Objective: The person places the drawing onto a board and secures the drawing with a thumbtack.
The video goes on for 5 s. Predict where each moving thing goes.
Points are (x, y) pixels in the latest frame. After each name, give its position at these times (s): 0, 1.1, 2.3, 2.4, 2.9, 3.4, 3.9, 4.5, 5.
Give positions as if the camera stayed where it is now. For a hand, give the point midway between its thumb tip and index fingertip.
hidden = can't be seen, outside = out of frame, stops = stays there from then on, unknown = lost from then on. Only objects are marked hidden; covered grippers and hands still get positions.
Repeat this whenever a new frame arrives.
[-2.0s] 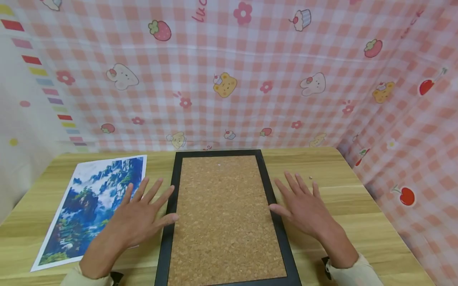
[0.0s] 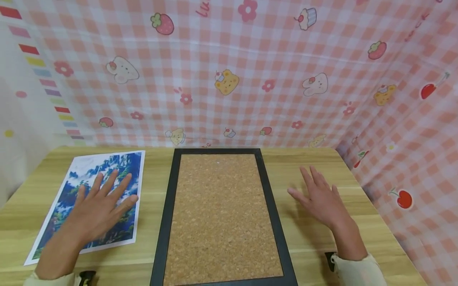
left hand: (138, 183) (119, 178) (90, 173) (87, 173) (81, 178) (75, 190) (69, 194) (68, 201) (64, 198)

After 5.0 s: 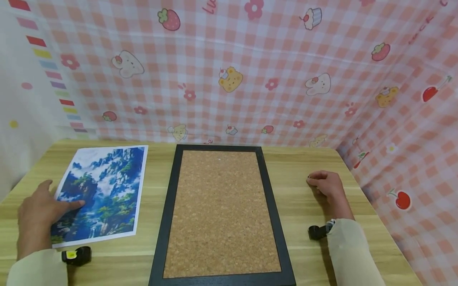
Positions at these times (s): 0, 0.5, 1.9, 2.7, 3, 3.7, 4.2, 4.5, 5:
blue mountain landscape drawing: (97, 191) (97, 190) (113, 190) (114, 187) (113, 186) (113, 179) (109, 177) (114, 174) (122, 171)
left hand: (67, 190) (70, 191) (79, 181) (85, 172) (82, 169) (81, 164) (75, 162) (79, 159) (83, 155)

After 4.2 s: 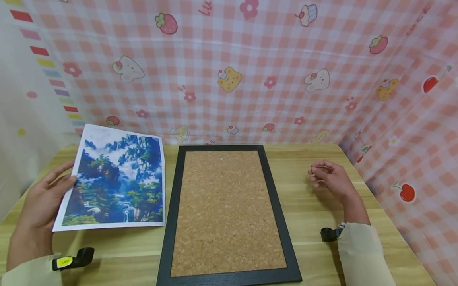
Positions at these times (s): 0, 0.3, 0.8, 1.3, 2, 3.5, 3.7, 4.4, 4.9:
blue mountain landscape drawing: (115, 179) (120, 176) (127, 173) (134, 169) (149, 170) (163, 179) (165, 179) (173, 184) (180, 186)
small metal thumbtack: (311, 168) (311, 167) (310, 166) (309, 165) (310, 164) (307, 162) (306, 161) (304, 159) (302, 159)
left hand: (81, 165) (85, 163) (89, 159) (95, 156) (114, 157) (131, 162) (135, 162) (144, 164) (151, 165)
right hand: (306, 167) (306, 167) (306, 166) (305, 166) (305, 165) (303, 162) (303, 161) (300, 160) (298, 159)

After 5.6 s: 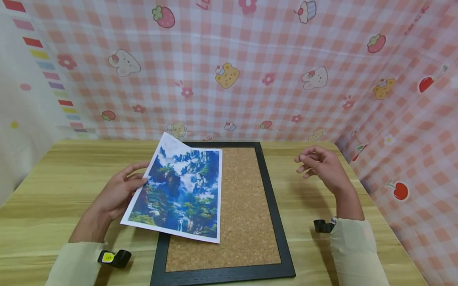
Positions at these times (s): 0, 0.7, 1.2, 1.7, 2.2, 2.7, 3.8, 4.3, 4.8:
blue mountain landscape drawing: (182, 188) (188, 193) (193, 195) (199, 196) (205, 196) (208, 196) (212, 194) stops
small metal thumbtack: (298, 156) (296, 156) (295, 155) (295, 155) (294, 154) (292, 154) (271, 152) (262, 151) (255, 149)
left hand: (153, 168) (158, 172) (163, 176) (167, 181) (172, 181) (175, 183) (180, 184) stops
right hand: (296, 156) (293, 156) (292, 156) (292, 156) (292, 155) (289, 155) (269, 152) (260, 152) (254, 150)

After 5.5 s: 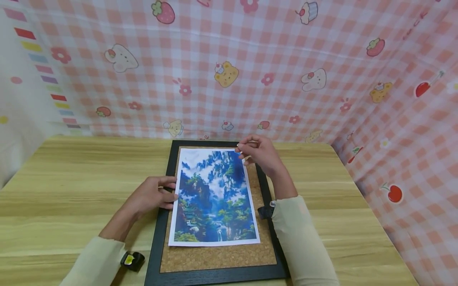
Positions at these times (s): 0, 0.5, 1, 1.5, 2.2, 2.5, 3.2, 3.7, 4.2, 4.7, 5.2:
small metal thumbtack: (238, 145) (230, 142) (226, 143) (222, 144) (221, 144) (221, 144) (221, 144) (219, 144) (219, 145) (217, 147) (216, 149)
right hand: (237, 145) (230, 143) (226, 144) (223, 144) (222, 144) (221, 144) (221, 143) (220, 143) (219, 144) (217, 146) (216, 147)

